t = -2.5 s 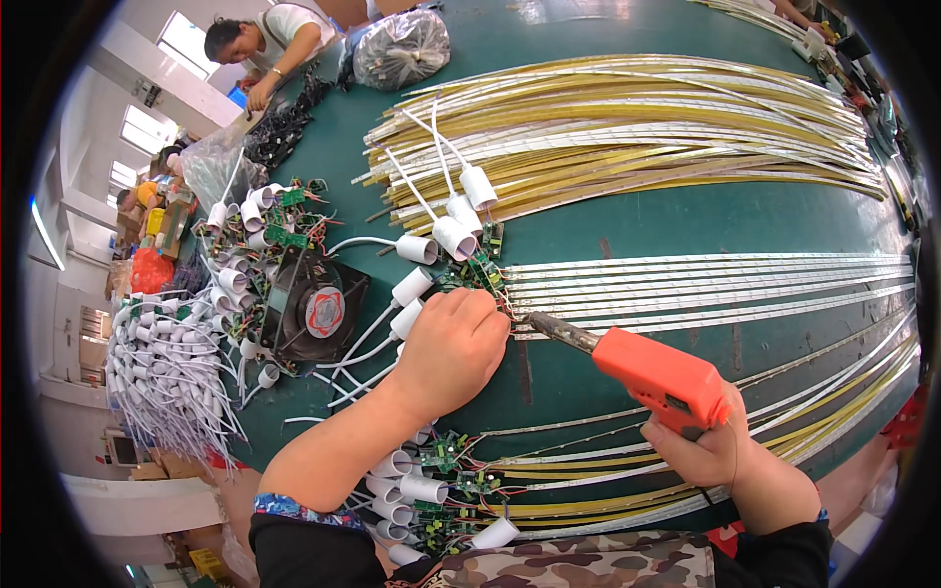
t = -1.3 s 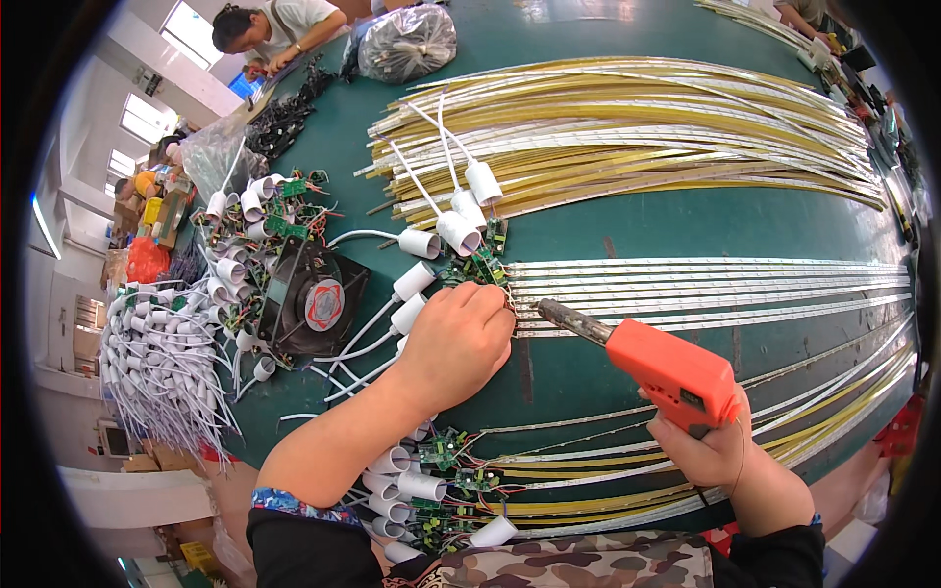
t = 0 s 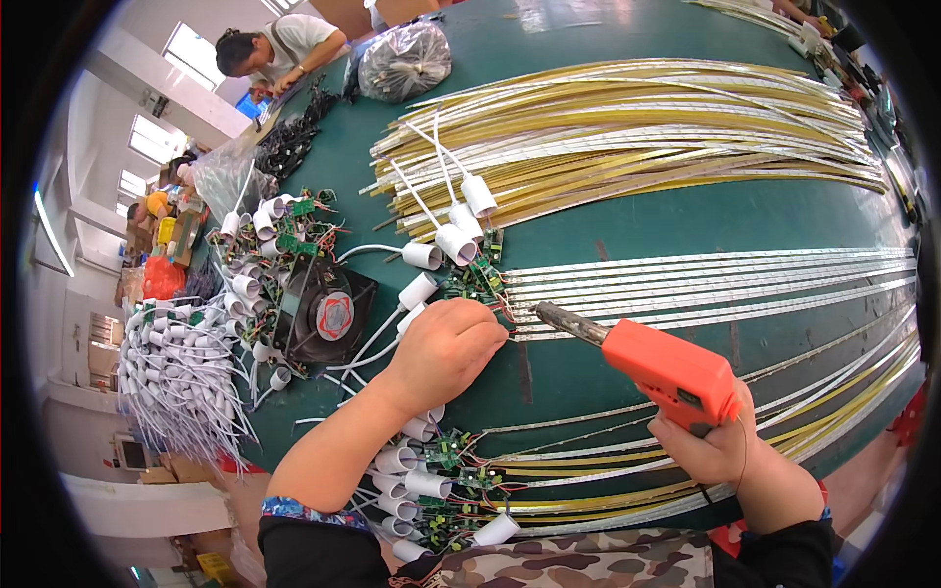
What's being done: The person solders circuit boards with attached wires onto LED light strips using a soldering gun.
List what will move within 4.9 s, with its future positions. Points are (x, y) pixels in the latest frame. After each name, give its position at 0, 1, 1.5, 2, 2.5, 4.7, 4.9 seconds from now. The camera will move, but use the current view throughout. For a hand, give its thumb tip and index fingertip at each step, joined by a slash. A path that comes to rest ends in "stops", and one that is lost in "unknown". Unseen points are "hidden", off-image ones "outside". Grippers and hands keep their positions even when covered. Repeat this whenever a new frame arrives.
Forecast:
orange soldering gun: (663, 367) (642, 377) (661, 370) (638, 381) (650, 374) (710, 335) (752, 316)
right hand: (653, 433)/(659, 368) (638, 436)/(642, 366) (650, 437)/(650, 372) (637, 433)/(640, 367) (643, 435)/(648, 364) (693, 400)/(700, 335) (728, 382)/(743, 320)

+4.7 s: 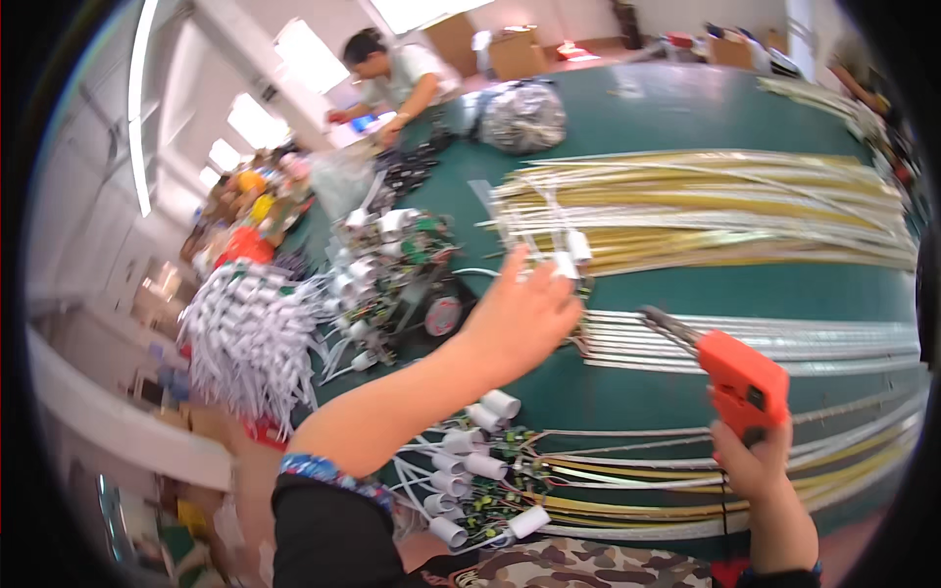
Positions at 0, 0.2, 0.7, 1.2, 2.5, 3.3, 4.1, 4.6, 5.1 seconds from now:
orange soldering gun: (738, 376) (776, 370) (778, 362) (808, 366) (738, 331) (775, 328) (748, 383) (685, 410) (676, 417)
green circuit board with wires and white cap: hidden (378, 346) (382, 347) (396, 370) (645, 397) hidden hidden hidden hidden
left hand: (552, 329)/(568, 310) (480, 378)/(493, 367) (387, 377)/(381, 351) (395, 374)/(398, 365) (636, 415)/(625, 377) (553, 346)/(569, 333) (567, 370)/(578, 364) stops
right hand: (718, 429)/(730, 375) (750, 425)/(768, 374) (750, 413)/(764, 364) (769, 413)/(772, 367) (680, 382)/(690, 371) (712, 380)/(723, 376) (707, 445)/(716, 386) (672, 457)/(680, 397) (666, 461)/(670, 405)

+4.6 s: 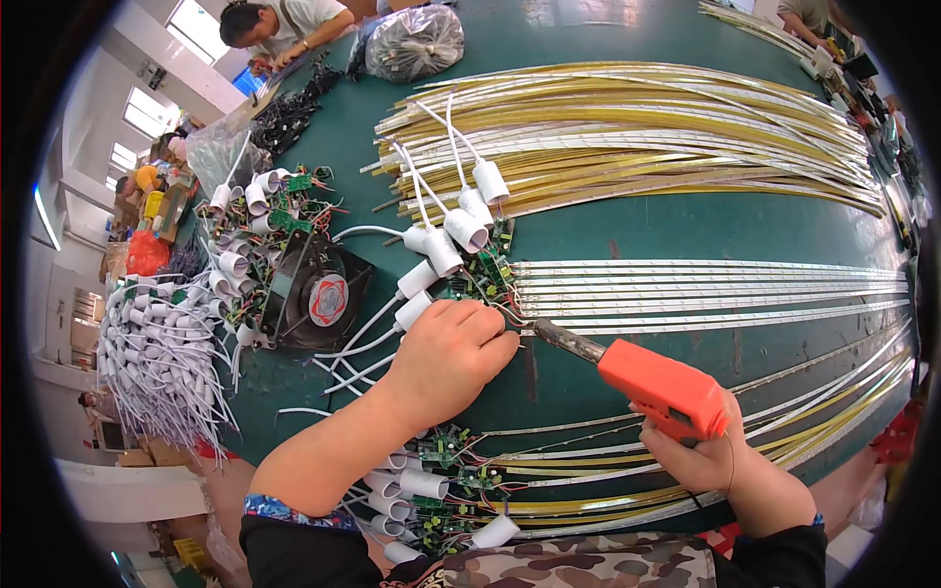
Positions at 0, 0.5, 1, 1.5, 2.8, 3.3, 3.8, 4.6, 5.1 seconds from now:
left hand: (496, 352)/(509, 342) (497, 352)/(507, 344) (497, 355)/(508, 343) (498, 353)/(506, 343) (498, 350)/(508, 342) (482, 352)/(489, 346) (494, 346)/(508, 337) stops

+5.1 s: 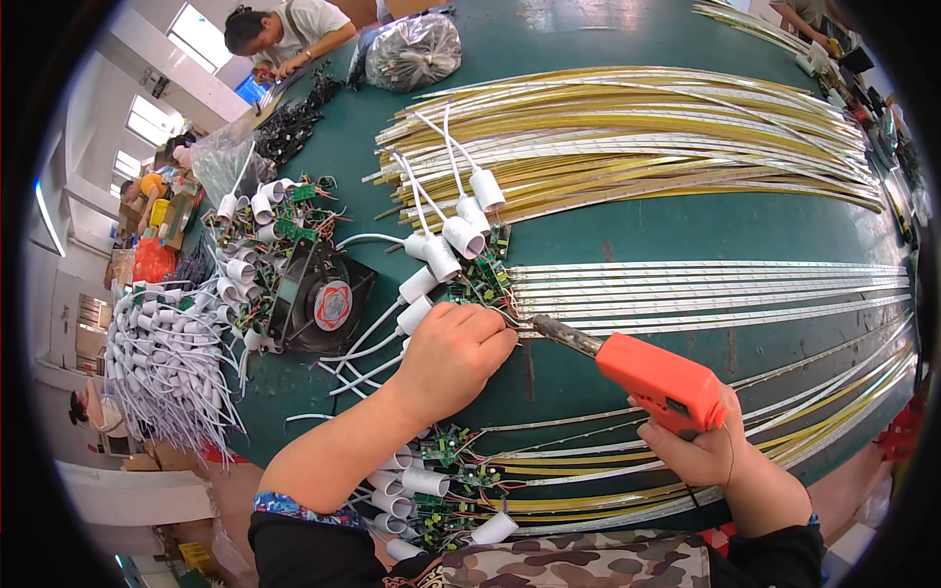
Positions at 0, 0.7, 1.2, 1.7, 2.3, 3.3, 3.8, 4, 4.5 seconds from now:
orange soldering gun: (654, 379) (661, 378) (652, 381) (641, 386) (664, 379) (660, 380) (682, 369) (693, 362) (708, 356)
right hand: (642, 435)/(652, 361) (646, 434)/(658, 359) (642, 438)/(649, 365) (634, 438)/(640, 368) (646, 440)/(652, 369) (645, 439)/(647, 369) (668, 425)/(666, 370) (677, 423)/(680, 361) (691, 415)/(698, 350)

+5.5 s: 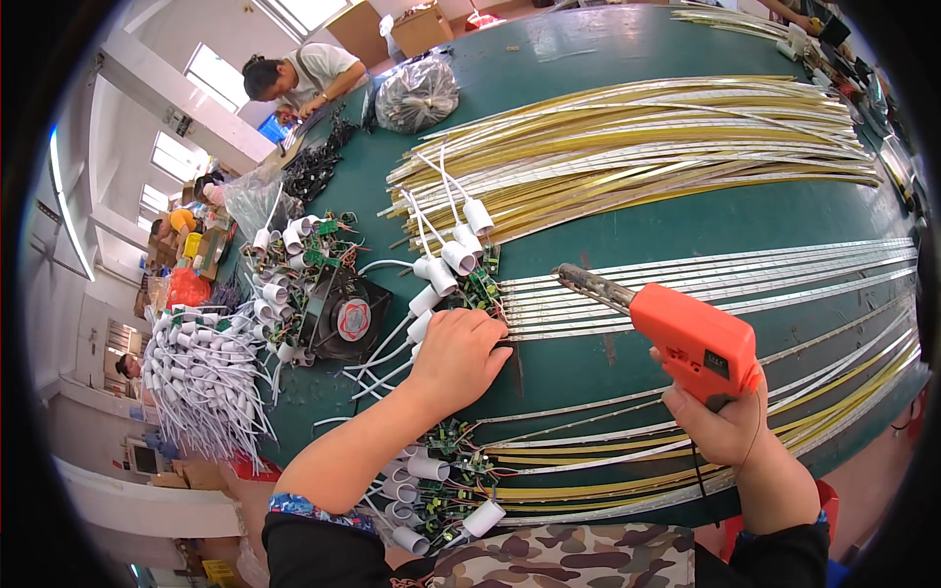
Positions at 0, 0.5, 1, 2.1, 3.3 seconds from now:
orange soldering gun: (690, 337) (689, 337) (687, 336) (693, 331) (706, 324)
left hand: (505, 354)/(501, 336) (510, 356)/(503, 346) (507, 343)/(504, 318) (502, 306)/(488, 288) (518, 332)/(525, 318)

